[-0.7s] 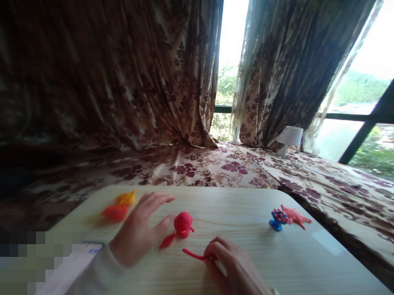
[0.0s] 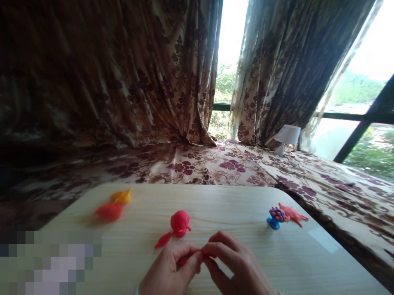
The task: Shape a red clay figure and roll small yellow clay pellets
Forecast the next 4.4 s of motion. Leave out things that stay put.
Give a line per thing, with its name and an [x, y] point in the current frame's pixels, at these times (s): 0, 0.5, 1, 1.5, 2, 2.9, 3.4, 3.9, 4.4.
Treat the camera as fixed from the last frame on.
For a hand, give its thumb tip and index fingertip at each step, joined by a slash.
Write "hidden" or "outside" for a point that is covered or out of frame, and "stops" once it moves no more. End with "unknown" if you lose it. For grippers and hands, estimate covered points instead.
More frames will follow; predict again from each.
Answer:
thin red clay strip: [188, 258] [188, 258] [192, 266] [188, 275] [184, 275] stops
small red clay bit: hidden hidden [213, 249] [208, 255] [205, 255] [197, 256] [175, 263] [173, 266] [173, 266]
left hand: [208, 252]/[206, 269] [206, 251]/[201, 274] [204, 263]/[208, 274] [196, 273]/[199, 268] [160, 221]/[165, 219] [199, 258]/[204, 273] [167, 258]/[175, 256] [182, 231]/[192, 211] [181, 230]/[191, 211]
right hand: [208, 257]/[199, 262] [207, 256]/[199, 264] [217, 250]/[212, 255] [210, 255]/[205, 263] [207, 254]/[201, 261] [202, 259]/[197, 267] [198, 240]/[193, 233] [191, 228]/[188, 232] [192, 226]/[189, 232]

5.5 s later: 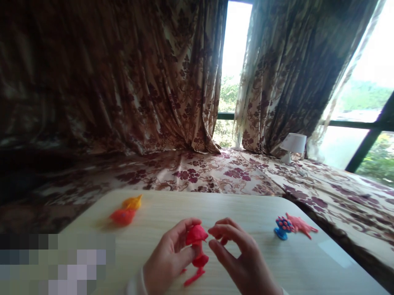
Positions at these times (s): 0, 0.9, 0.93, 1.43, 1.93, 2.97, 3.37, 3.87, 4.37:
red clay figure: [197, 243] [204, 247] [204, 247] [209, 254] [189, 217] stops
large yellow clay lump: [132, 202] [132, 202] [132, 202] [132, 202] [132, 202] [144, 185] [197, 226] [191, 244] [191, 254]
left hand: [204, 242]/[201, 223] [206, 246]/[212, 234] [207, 247]/[213, 234] [210, 250]/[217, 237] [187, 222]/[193, 206] [158, 184]/[158, 179] [192, 213]/[203, 216] [199, 246]/[198, 229] [197, 236]/[208, 250]
right hand: [214, 241]/[210, 237] [219, 242]/[210, 238] [218, 242]/[210, 237] [218, 242]/[208, 235] [221, 237]/[211, 231] [219, 235]/[212, 228] [215, 242]/[214, 229] [210, 249]/[209, 252] [208, 265]/[197, 244]

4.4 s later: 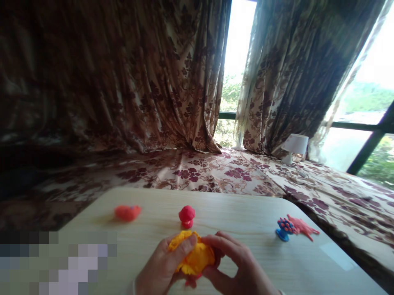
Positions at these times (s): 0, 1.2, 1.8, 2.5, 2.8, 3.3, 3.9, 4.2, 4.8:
large yellow clay lump: [193, 253] hidden [105, 209] [107, 205] stops
small yellow clay strip: hidden [229, 221] [214, 234] [216, 232] [214, 241] [208, 243] [203, 242] [200, 241] [202, 247]
right hand: [210, 265]/[199, 243] [227, 224]/[223, 219] [217, 236]/[212, 229] [218, 235]/[215, 227] [216, 238]/[209, 240] [214, 241]/[208, 247] [211, 248]/[204, 255] [219, 242]/[208, 239] [219, 241]/[209, 238]

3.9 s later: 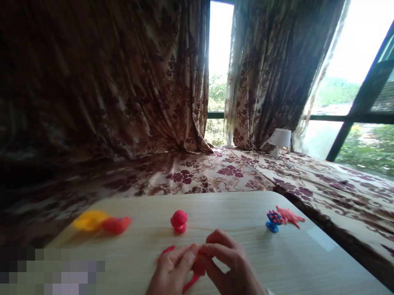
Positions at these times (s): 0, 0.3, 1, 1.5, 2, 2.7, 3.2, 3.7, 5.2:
left hand: [201, 243]/[202, 266] [194, 241]/[199, 245] [196, 241]/[201, 241] [196, 242]/[200, 244] [199, 249]/[200, 237] [169, 246]/[197, 229] [155, 263]/[185, 240] [150, 269]/[179, 241] [152, 271]/[184, 247]
right hand: [203, 252]/[195, 260] [210, 245]/[199, 243] [210, 243]/[200, 242] [211, 243]/[201, 242] [203, 254]/[192, 242] [176, 292]/[165, 259] outside/[152, 267] outside/[156, 258] outside/[153, 257]

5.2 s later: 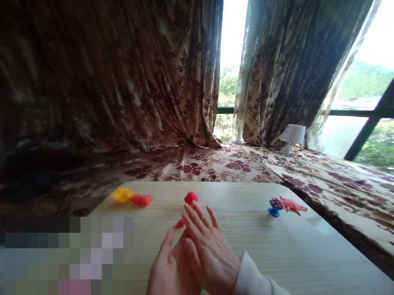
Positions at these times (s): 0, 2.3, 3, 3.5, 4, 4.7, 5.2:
small yellow clay strip: hidden hidden hidden [203, 225] [217, 189] [204, 216] [209, 220]
left hand: [174, 225]/[198, 211] [176, 209]/[201, 196] [181, 209]/[198, 191] [190, 210]/[211, 206] [212, 178]/[215, 179] [212, 214]/[213, 222] [210, 217]/[211, 227]
right hand: [178, 244]/[174, 216] [180, 222]/[183, 193] unknown

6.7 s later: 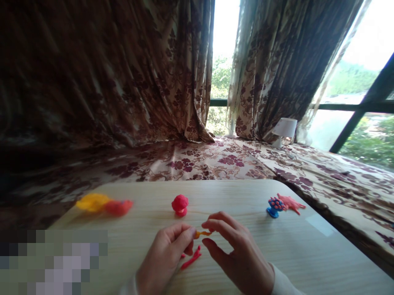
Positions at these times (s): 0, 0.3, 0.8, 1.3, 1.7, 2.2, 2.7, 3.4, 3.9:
tiny yellow clay pellet: hidden hidden [213, 218] [209, 224] [205, 231] [204, 232] stops
left hand: [195, 225]/[195, 242] [201, 229]/[197, 249] [198, 230]/[200, 228] [198, 230]/[200, 220] [198, 233]/[202, 235] [199, 236]/[201, 241] [200, 237]/[202, 240] [201, 235]/[204, 239] [203, 237]/[207, 240]
right hand: [208, 237]/[202, 225] [205, 240]/[200, 242] [217, 219]/[210, 219] [212, 224]/[207, 227] [209, 231]/[205, 229] [208, 230]/[207, 238] [206, 233]/[203, 240] [209, 234]/[202, 230] [207, 236]/[199, 238]

